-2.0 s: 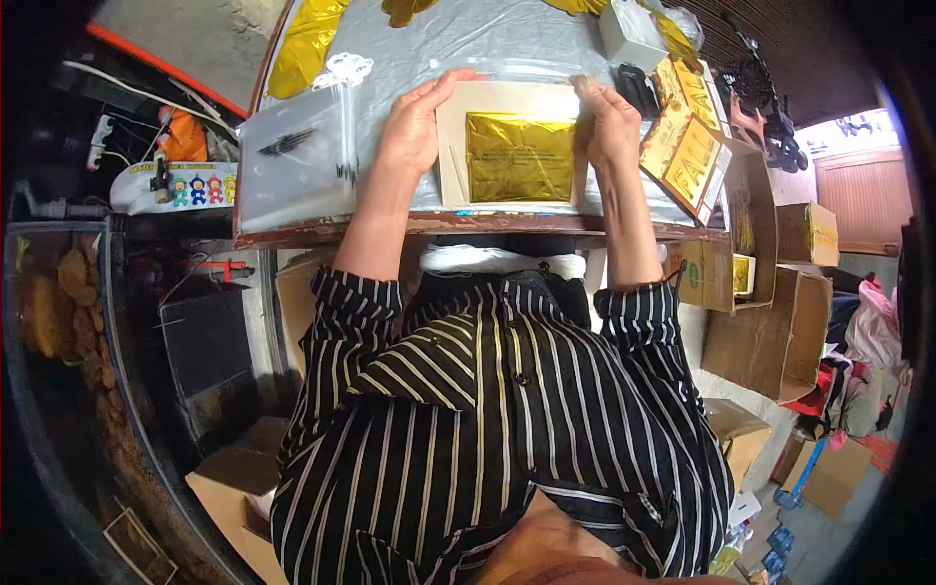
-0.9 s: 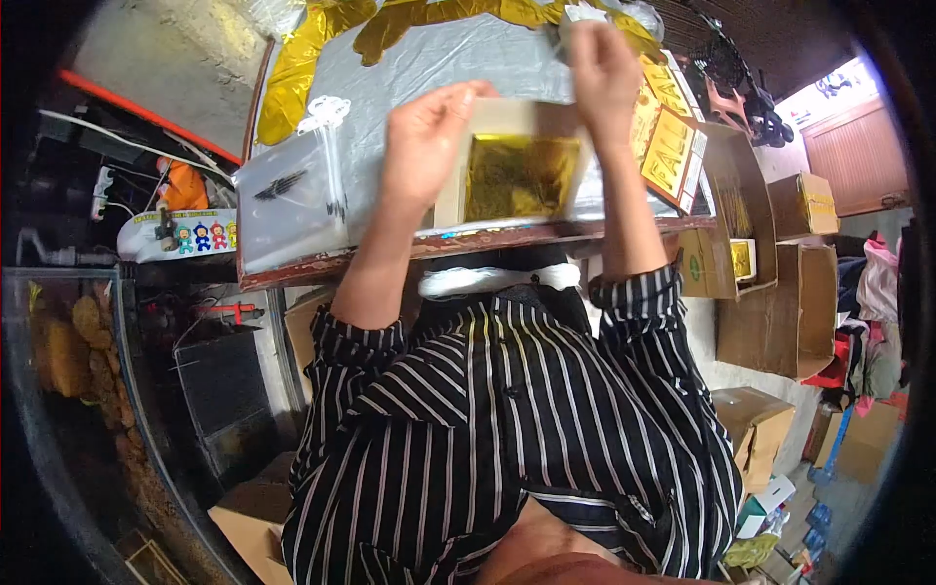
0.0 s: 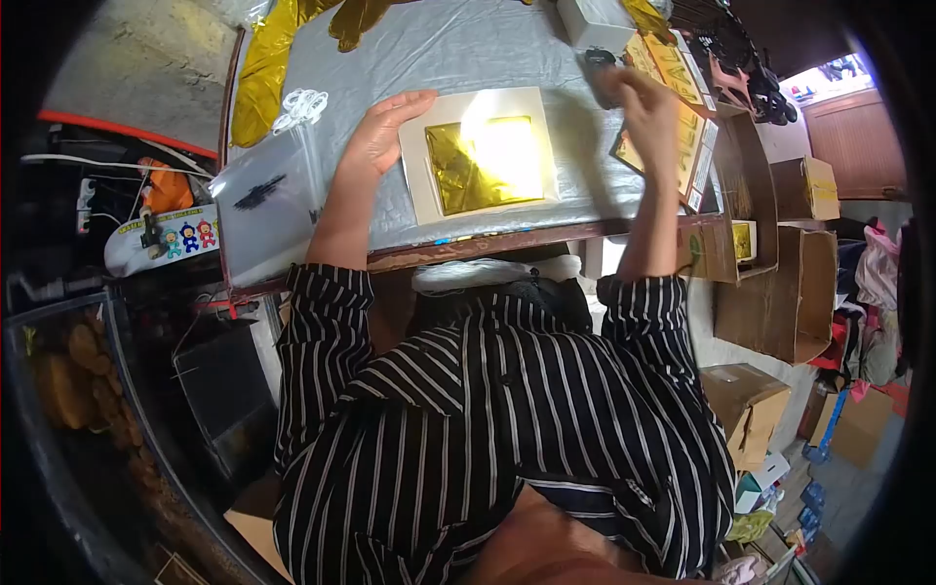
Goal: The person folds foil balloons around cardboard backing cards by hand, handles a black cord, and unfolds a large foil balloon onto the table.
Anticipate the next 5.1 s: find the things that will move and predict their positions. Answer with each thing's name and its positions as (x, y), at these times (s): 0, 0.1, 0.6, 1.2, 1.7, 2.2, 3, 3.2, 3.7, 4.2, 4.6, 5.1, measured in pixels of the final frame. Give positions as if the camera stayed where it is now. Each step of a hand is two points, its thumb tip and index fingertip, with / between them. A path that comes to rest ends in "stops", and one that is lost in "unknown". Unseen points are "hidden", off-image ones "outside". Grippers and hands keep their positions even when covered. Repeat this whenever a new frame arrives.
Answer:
packet of folded gold foil on a cardboard card: (481, 156) (481, 158) (478, 163) (478, 163) (476, 162) (477, 164) (471, 162) (472, 164) (470, 158) (462, 161) (467, 164) (351, 370)
left hand: (425, 97)/(435, 93) (425, 103)/(435, 99) (432, 118)/(395, 83) (444, 120)/(397, 85) (419, 122)/(416, 114) (416, 118)/(419, 108) (392, 148)/(421, 124) (384, 154)/(418, 125) (379, 160)/(405, 123) (374, 157)/(395, 122) (357, 222)/(336, 198) (371, 410)/(369, 397)
right hand: (610, 90)/(608, 64) (548, 91)/(555, 67) (499, 113)/(528, 72) (486, 116)/(524, 70) (491, 117)/(514, 65) (512, 100)/(510, 94) (432, 156)/(449, 103) (480, 137)/(495, 91) (519, 107)/(522, 95) (501, 103)/(515, 100) (518, 108)/(509, 109) (368, 313)/(381, 323)

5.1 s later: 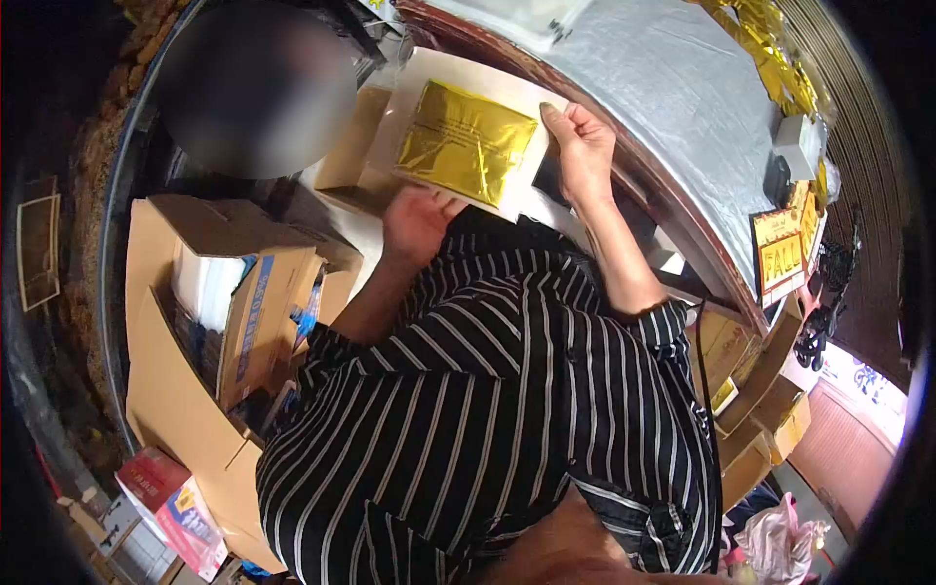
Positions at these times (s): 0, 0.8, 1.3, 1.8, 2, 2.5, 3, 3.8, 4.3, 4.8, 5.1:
packet of folded gold foil on a cardboard card: (462, 136) (404, 114) (445, 135) (473, 160) (486, 155) stops
black cord: (702, 366) (702, 366) (737, 465) (791, 396) (819, 347) (707, 524) (664, 478) (677, 435) (660, 419) (612, 431) (666, 396)
left hand: (427, 191)/(440, 178) (411, 155)/(412, 154) (435, 176)/(437, 176) (432, 182)/(435, 183) (426, 175)/(429, 178) (708, 416)/(752, 432) (744, 463)/(746, 475) (687, 417)/(677, 404) (682, 389)/(679, 399) (656, 407)/(677, 415) (633, 392)/(634, 384)
right hand: (545, 109)/(548, 125) (599, 208)/(600, 200) (815, 409)/(824, 381) unknown

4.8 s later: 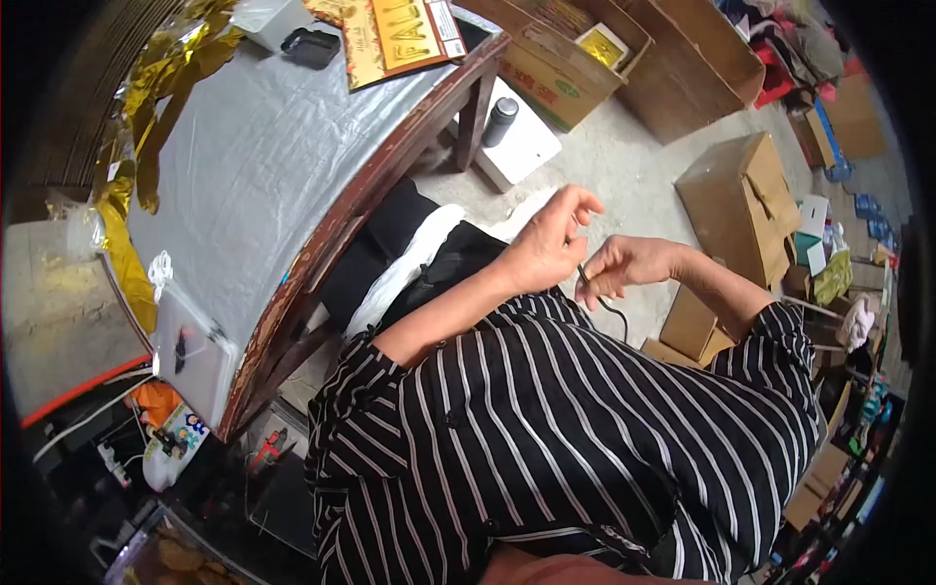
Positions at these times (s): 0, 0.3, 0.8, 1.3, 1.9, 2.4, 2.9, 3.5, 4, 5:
black cord: (600, 298) (563, 223) (560, 252) (561, 250) (562, 261) (558, 262) (469, 234) hidden hidden hidden
gold foil letter A balloon: (178, 70) (178, 70) (178, 70) (178, 70) (178, 70) (178, 70) (178, 70) (170, 92) (174, 84) (73, 249)
left hand: (579, 239)/(593, 207) (559, 263)/(554, 250) (576, 261)/(555, 257) (573, 264)/(555, 258) (556, 260)/(552, 258) (561, 265)/(553, 264) (245, 124)/(249, 124) (215, 66)/(215, 72) (179, 68)/(182, 71) unknown
right hand: (591, 297)/(585, 304) (583, 246)/(582, 267) (566, 294)/(572, 303) (566, 284)/(565, 292) (578, 254)/(571, 255) (573, 250)/(576, 255) (263, 114)/(260, 110) (209, 61)/(206, 51) (231, 68)/(221, 54) (194, 109)/(192, 96)

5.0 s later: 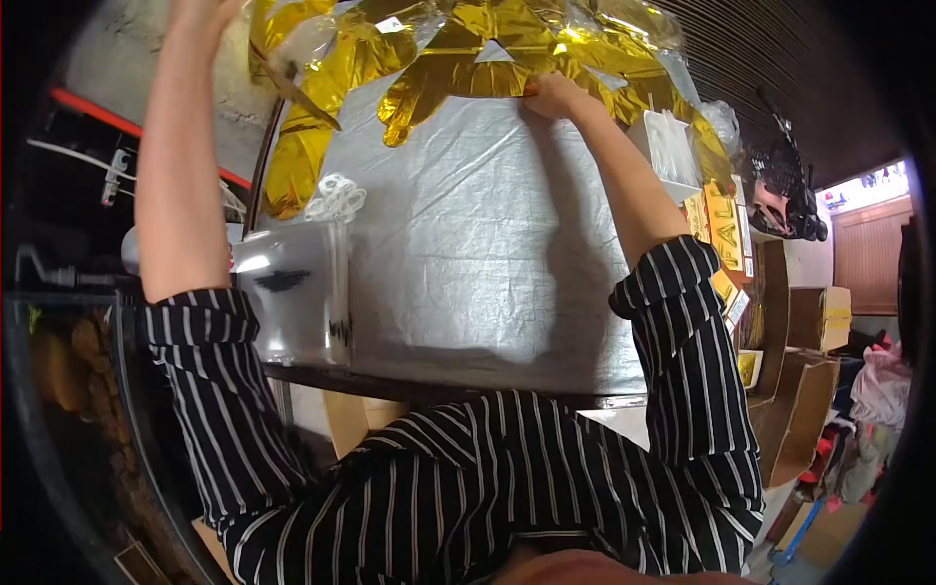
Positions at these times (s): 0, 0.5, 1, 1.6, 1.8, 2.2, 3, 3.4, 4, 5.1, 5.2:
gold foil letter A balloon: (290, 66) (451, 96) (589, 208) (521, 253) (532, 255) (509, 252) (494, 268) (488, 232) stops
left hand: outside outside (489, 324)/(477, 230) (389, 184)/(367, 141) (492, 296)/(458, 228) (451, 299)/(423, 230) (278, 203)/(276, 188) (273, 173)/(274, 174) (275, 155)/(270, 158) (278, 169)/(280, 170) (281, 169)/(274, 165)
right hand: (518, 102)/(525, 82) (513, 69)/outside (569, 177)/(576, 163) (590, 239)/(590, 238) (585, 250)/(588, 237) (600, 233)/(655, 198) (388, 236)/(369, 202) (285, 207)/(286, 178) (269, 178)/(296, 182) (278, 172)/(288, 158) (284, 157)/(287, 154)

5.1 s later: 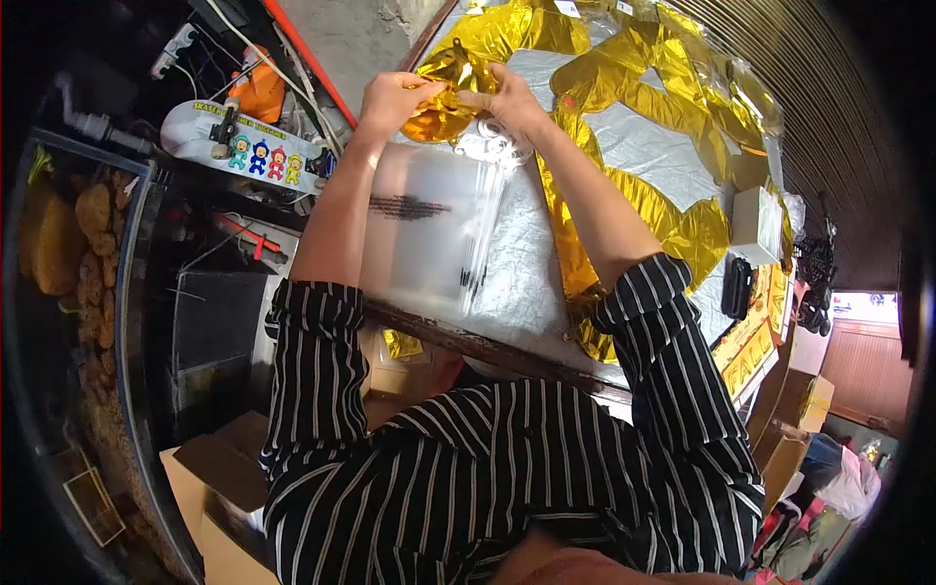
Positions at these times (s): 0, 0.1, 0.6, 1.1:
left hand: (440, 88)/(433, 91) (443, 89)/(430, 83) (462, 68)/(427, 64) (450, 81)/(442, 73)
right hand: (454, 91)/(459, 82) (463, 79)/(461, 78) (435, 104)/(452, 99) (461, 86)/(465, 75)

